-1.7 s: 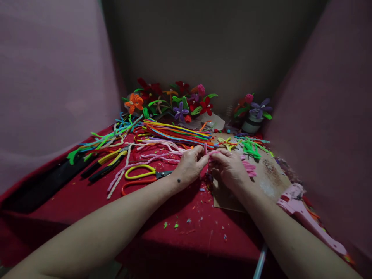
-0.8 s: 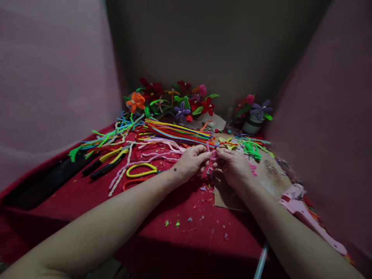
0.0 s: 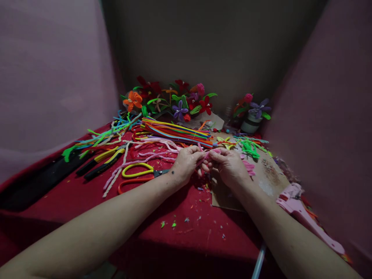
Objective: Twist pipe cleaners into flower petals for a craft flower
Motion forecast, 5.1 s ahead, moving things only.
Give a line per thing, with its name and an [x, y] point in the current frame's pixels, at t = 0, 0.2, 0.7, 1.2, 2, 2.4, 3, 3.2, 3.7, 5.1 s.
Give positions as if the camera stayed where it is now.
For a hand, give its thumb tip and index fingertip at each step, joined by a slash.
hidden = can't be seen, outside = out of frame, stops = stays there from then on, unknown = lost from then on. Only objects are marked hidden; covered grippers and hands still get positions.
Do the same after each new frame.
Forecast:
right hand: [209, 152]/[210, 157] [209, 152]/[211, 157] [212, 148]/[210, 156] [218, 142]/[212, 156] [215, 147]/[216, 153] [214, 148]/[216, 152] [213, 148]/[215, 151] [210, 151]/[211, 155] [209, 151]/[210, 157] [220, 143]/[213, 149]

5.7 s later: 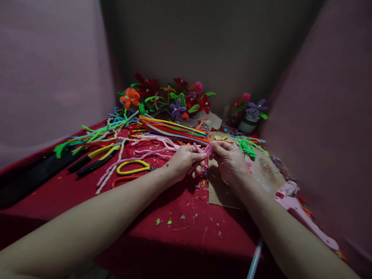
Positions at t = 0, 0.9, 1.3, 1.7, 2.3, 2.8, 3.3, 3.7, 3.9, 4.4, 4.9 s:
left hand: [209, 155]/[205, 160] [209, 156]/[205, 160] [208, 153]/[205, 157] [205, 153]/[204, 150] [206, 156]/[208, 158] [207, 155]/[201, 159] [208, 159]/[206, 159] [208, 152]/[208, 162] [209, 154]/[204, 164] [199, 162]/[201, 160] [208, 162]/[205, 168]
right hand: [212, 144]/[213, 146] [212, 144]/[210, 154] [206, 150]/[207, 153] [204, 153]/[205, 155] [207, 154]/[209, 155] [206, 152]/[207, 155] [208, 155]/[212, 156] [205, 153]/[207, 156] [204, 153]/[205, 156] [204, 155]/[205, 158] [210, 145]/[211, 149]

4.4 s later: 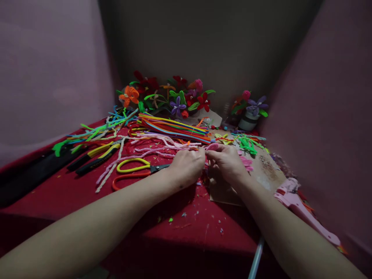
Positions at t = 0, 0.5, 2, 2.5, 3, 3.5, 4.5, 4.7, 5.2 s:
pink pipe cleaner petal: [212, 147] [209, 148] [208, 143] [240, 152] [245, 149] hidden hidden hidden hidden
left hand: [200, 160]/[201, 158] [209, 160]/[205, 166] [206, 148]/[201, 149] [236, 159]/[232, 157] [241, 150]/[230, 151] [234, 149]/[232, 152] [168, 134]/[173, 125] [168, 134]/[173, 125] [169, 135]/[172, 129]
right hand: [205, 152]/[206, 155] [211, 142]/[212, 147] [188, 168]/[197, 178] [185, 175]/[188, 181] [187, 170]/[191, 178] [190, 176]/[197, 185] [243, 119]/[241, 122] [212, 132]/[209, 133] [202, 138]/[200, 138]

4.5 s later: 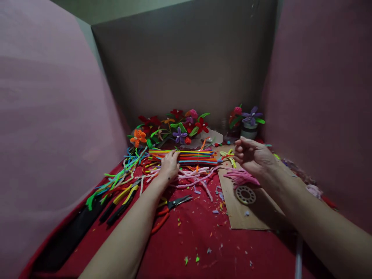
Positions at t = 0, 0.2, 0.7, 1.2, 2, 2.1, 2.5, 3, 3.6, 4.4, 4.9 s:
left hand: [177, 163]/[180, 153] [178, 163]/[180, 153] [178, 164]/[180, 158] [182, 164]/[184, 158] [187, 165]/[192, 158] [191, 167]/[194, 157] [189, 169]/[193, 159] [188, 169]/[192, 159] [190, 172]/[192, 158] [189, 169]/[192, 161] [192, 170]/[196, 155]
right hand: [240, 140]/[239, 143] [216, 155]/[214, 156] [209, 160]/[207, 160] [208, 158]/[208, 159] [205, 152]/[205, 156] [203, 152]/[203, 157] [204, 156]/[204, 159] [208, 155]/[208, 154] [208, 160]/[206, 158] [208, 157]/[207, 158] [208, 162]/[207, 163]

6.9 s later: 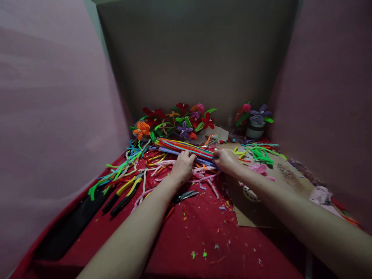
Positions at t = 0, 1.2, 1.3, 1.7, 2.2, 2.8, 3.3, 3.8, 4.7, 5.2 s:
small bunch of light blue pipe cleaners: hidden hidden hidden hidden hidden hidden hidden hidden [206, 156] [248, 143]
left hand: [193, 162]/[197, 160] [173, 153]/[173, 148] [173, 153]/[173, 149] [175, 154]/[177, 150] [176, 154]/[180, 151] [177, 154]/[180, 151] [177, 154]/[182, 152] [180, 155]/[185, 153] [203, 159]/[207, 150] [205, 161]/[206, 149]
right hand: [215, 160]/[212, 160] [212, 149]/[212, 151] [212, 149]/[213, 151] [212, 148]/[213, 153] [211, 149]/[212, 154] [211, 151]/[211, 156] [211, 145]/[211, 148] [209, 155]/[209, 158] [211, 162]/[213, 159] [299, 138]/[304, 145]

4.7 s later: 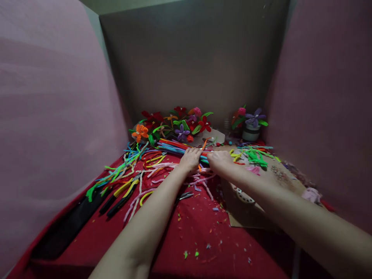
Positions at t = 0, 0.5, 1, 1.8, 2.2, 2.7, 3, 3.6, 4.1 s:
small bunch of light blue pipe cleaners: [203, 158] [239, 147] [182, 156] [174, 165] stops
single light blue pipe cleaner: hidden hidden [177, 151] [179, 151] [207, 162] [212, 171] [214, 176] [212, 176] [212, 181]
left hand: [200, 162]/[204, 153] [202, 163]/[203, 151] [197, 180]/[202, 180] [190, 149]/[190, 150] [205, 160]/[206, 160] [209, 165]/[208, 167] [213, 169]/[210, 175] stops
right hand: [207, 164]/[210, 162] [286, 143]/[290, 149] [212, 168]/[212, 178] [220, 162]/[217, 165] [215, 162]/[211, 164] [214, 165]/[214, 171] [210, 174]/[210, 182] [214, 174]/[212, 181] [211, 185]/[209, 191]

